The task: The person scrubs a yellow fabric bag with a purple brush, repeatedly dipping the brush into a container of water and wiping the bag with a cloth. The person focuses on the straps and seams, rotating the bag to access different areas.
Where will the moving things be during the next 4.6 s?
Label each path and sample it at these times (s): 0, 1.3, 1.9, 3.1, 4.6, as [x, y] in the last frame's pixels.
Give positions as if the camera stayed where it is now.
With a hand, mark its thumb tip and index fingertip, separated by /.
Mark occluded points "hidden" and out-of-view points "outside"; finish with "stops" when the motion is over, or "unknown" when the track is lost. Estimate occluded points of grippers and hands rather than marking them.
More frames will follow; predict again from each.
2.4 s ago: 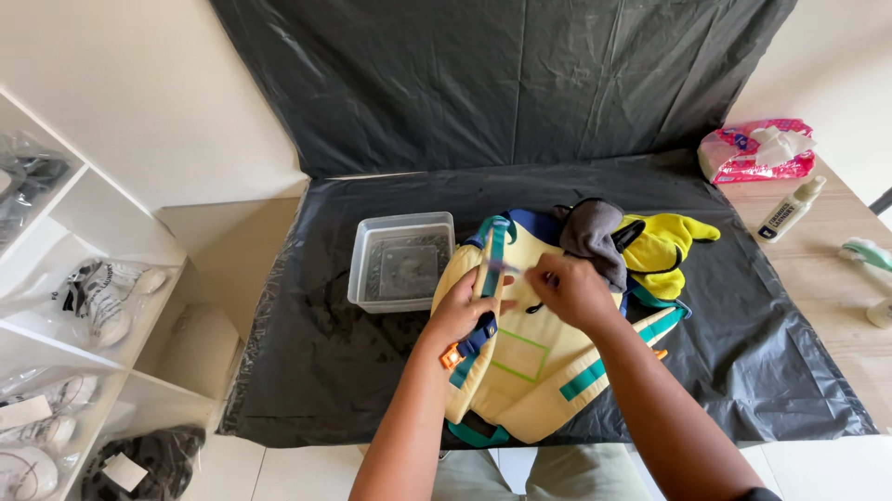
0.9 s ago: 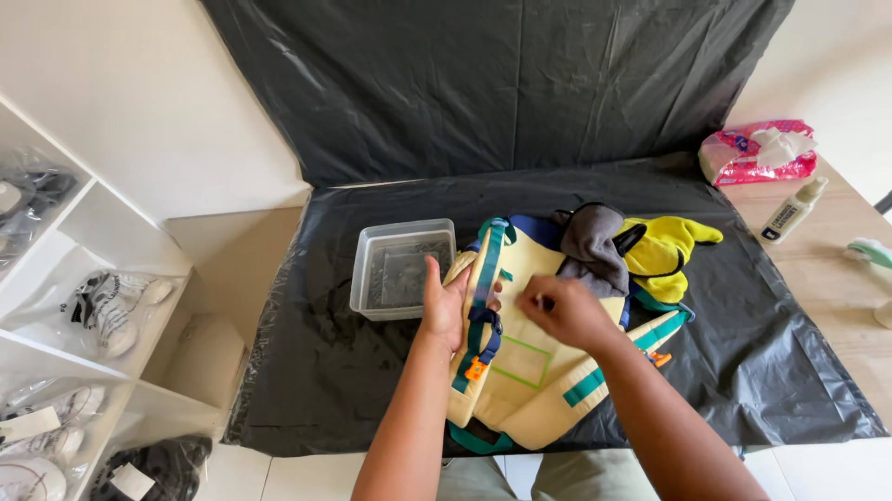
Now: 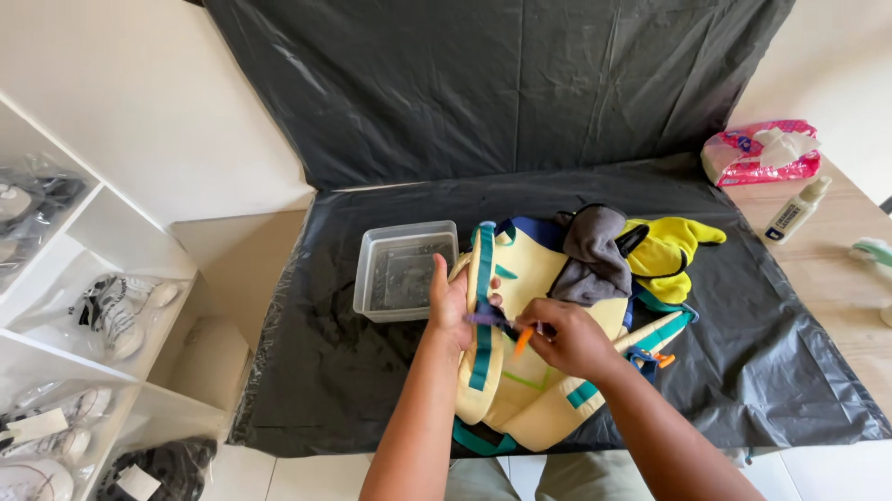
purple toothbrush: [496, 321] [517, 257] [429, 286] [508, 271] [508, 277]
left hand: [431, 252]/[490, 257] [435, 268]/[498, 272] [486, 300]/[491, 288] [498, 298]/[501, 286] [499, 290]/[507, 269]
right hand: [519, 330]/[524, 324] [532, 265]/[541, 269] [448, 278]/[442, 281] [536, 280]/[531, 276] [523, 277]/[531, 277]

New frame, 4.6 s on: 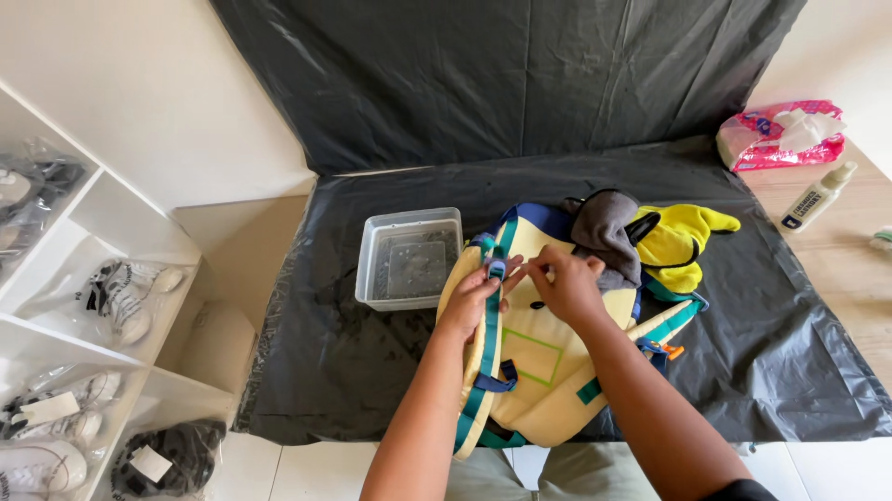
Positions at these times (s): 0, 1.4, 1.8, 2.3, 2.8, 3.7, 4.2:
yellow backpack with teal straps: [537, 328] [544, 326] [546, 329] [540, 324] [547, 320] [565, 324] [560, 315]
purple toothbrush: [513, 267] [505, 295] [510, 298] [576, 218] [608, 185] [471, 264] [482, 388]
gray cloth with yellow underside: [608, 234] [608, 234] [608, 234] [608, 234] [592, 235] [494, 236] [489, 316]
left hand: [503, 282]/[513, 260] [426, 242]/[491, 236] [419, 252]/[491, 243] [419, 241]/[500, 240] [428, 223]/[508, 217] [427, 244]/[469, 250] [409, 239]/[477, 214]
right hand: [529, 268]/[537, 268] [522, 296]/[528, 290] [529, 302]/[537, 302] [588, 232]/[599, 232] [602, 206]/[613, 201] [477, 258]/[499, 260] [465, 357]/[490, 351]

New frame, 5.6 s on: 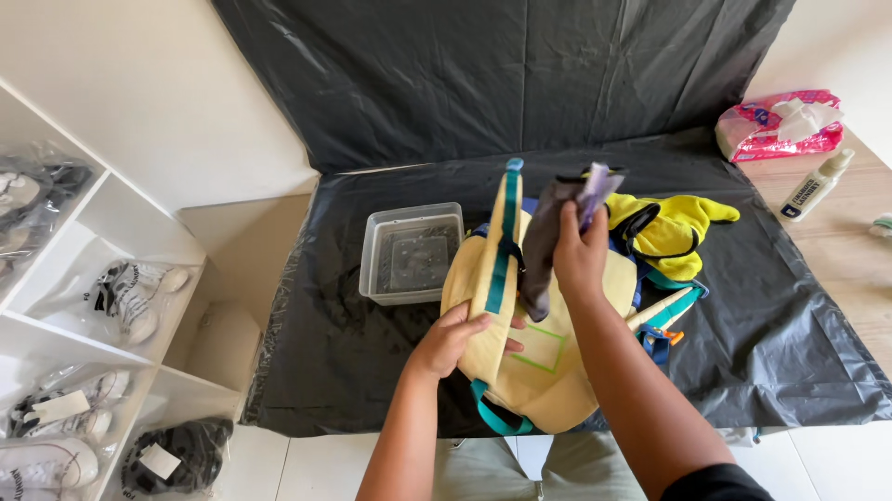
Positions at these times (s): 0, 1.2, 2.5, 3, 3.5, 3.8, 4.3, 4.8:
purple toothbrush: [591, 195] [552, 243] [558, 254] [557, 256] [568, 240] [503, 199] [507, 220] [511, 241]
gray cloth with yellow underside: [552, 237] [552, 260] [566, 250] [568, 244] [552, 250] [532, 246] stops
left hand: [492, 315]/[505, 311] [480, 290]/[494, 294] [514, 210]/[477, 203] [513, 241]/[513, 214] [517, 278]/[518, 290] [508, 271]/[504, 275] [501, 284]/[507, 275] [504, 280]/[511, 259]
right hand: [572, 206]/[572, 210] [566, 266]/[582, 254] [562, 273]/[581, 266] [561, 274]/[580, 266] [562, 253]/[582, 257] [525, 235]/[515, 211] [419, 266]/[423, 274] [533, 260]/[528, 249]

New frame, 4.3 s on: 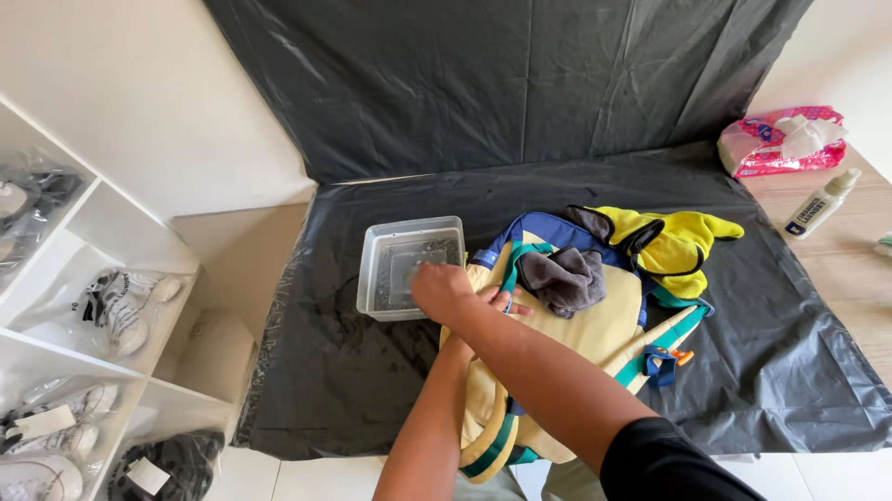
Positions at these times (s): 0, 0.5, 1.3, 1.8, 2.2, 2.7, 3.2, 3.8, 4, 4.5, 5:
purple toothbrush: [516, 236] [521, 259] [512, 287] [528, 255] [516, 270] [538, 244] [519, 263] [523, 255] [513, 294] [518, 276] [529, 242]
left hand: [509, 301]/[514, 291] [512, 297]/[518, 275] [516, 309]/[517, 275] [510, 315]/[512, 266] stops
right hand: [422, 280]/[426, 289] [544, 279]/[539, 268] [523, 296]/[526, 289] [540, 265]/[546, 262] [529, 273]/[534, 272] [548, 257]/[554, 255] [534, 274]/[542, 271] [542, 270]/[550, 269] [529, 288]/[534, 285] [533, 281]/[541, 278] [545, 255]/[548, 258]

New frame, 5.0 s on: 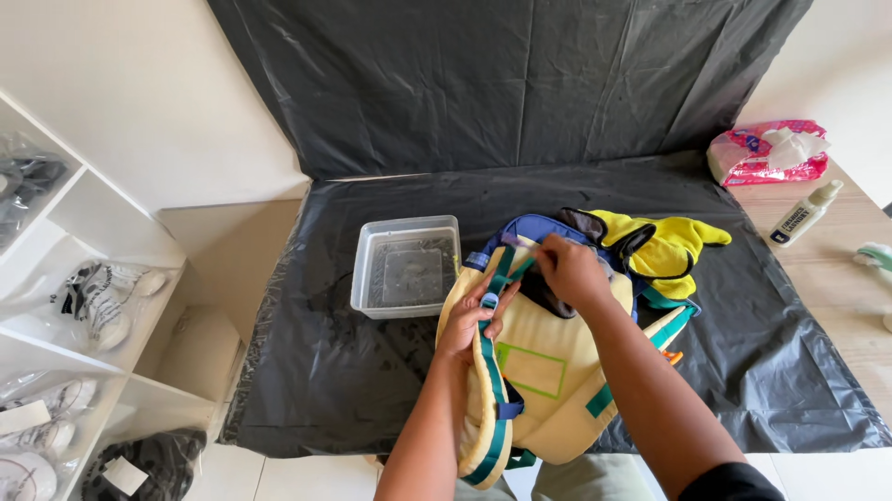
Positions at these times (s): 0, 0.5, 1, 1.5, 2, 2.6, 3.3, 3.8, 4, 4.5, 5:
purple toothbrush: [523, 242] [525, 244] [511, 237] [509, 240] [496, 263] [511, 275] [574, 214] [488, 250] [506, 246] [567, 220] [508, 282]
gray cloth with yellow underside: [552, 289] [552, 289] [552, 289] [552, 289] [552, 289] [552, 289] [559, 273] [522, 256] [520, 251] [562, 254] [612, 266]
left hand: [497, 315]/[500, 267] [498, 312]/[503, 272] [498, 314]/[503, 270] [497, 312]/[503, 268] [496, 313]/[502, 274] [495, 310]/[497, 274] [497, 313]/[501, 269] [457, 297]/[494, 284] [447, 298]/[499, 279] [500, 270]/[514, 252] [495, 216]/[501, 210]
right hand: [538, 255]/[541, 258] [536, 260]/[543, 258] [523, 252]/[529, 248] [522, 254]/[529, 250] [514, 271]/[522, 269] [528, 278]/[534, 281] [568, 241]/[578, 228] [499, 277]/[506, 264] [511, 273]/[518, 261] [567, 241]/[585, 231] [494, 323]/[503, 325]

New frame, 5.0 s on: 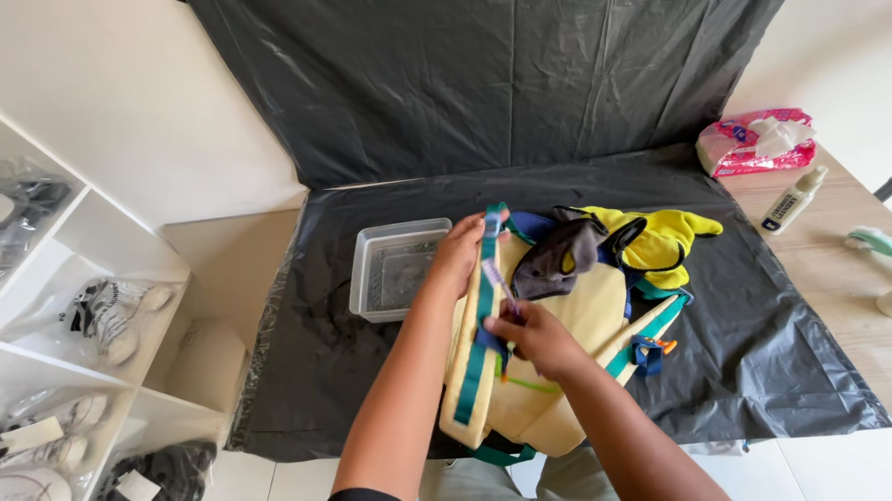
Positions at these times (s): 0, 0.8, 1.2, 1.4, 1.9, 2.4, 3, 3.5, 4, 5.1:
yellow backpack with teal straps: [537, 334] [526, 336] [526, 335] [521, 329] [522, 318] [522, 319] [524, 316] [526, 319] [527, 333] [537, 338]
purple toothbrush: [499, 283] [479, 229] [430, 283] [458, 242] [506, 284] [512, 330] [514, 274] [514, 278] [521, 267] [488, 308]
left hand: [485, 219]/[491, 213] [489, 349]/[481, 358] [484, 334]/[481, 348] [477, 307]/[478, 325] [482, 269]/[489, 287] [478, 272]/[486, 287] [487, 275]/[495, 287] [487, 294]/[490, 284] [492, 334]/[505, 267] [432, 278]/[505, 278]
right hand: [486, 323]/[495, 325] [505, 255]/[495, 239] [458, 276]/[452, 283] [491, 251]/[475, 238] [527, 286]/[533, 280] [527, 330]/[534, 328] [537, 280]/[549, 275] [535, 285]/[543, 280] [541, 275]/[556, 276] [507, 311]/[519, 310]

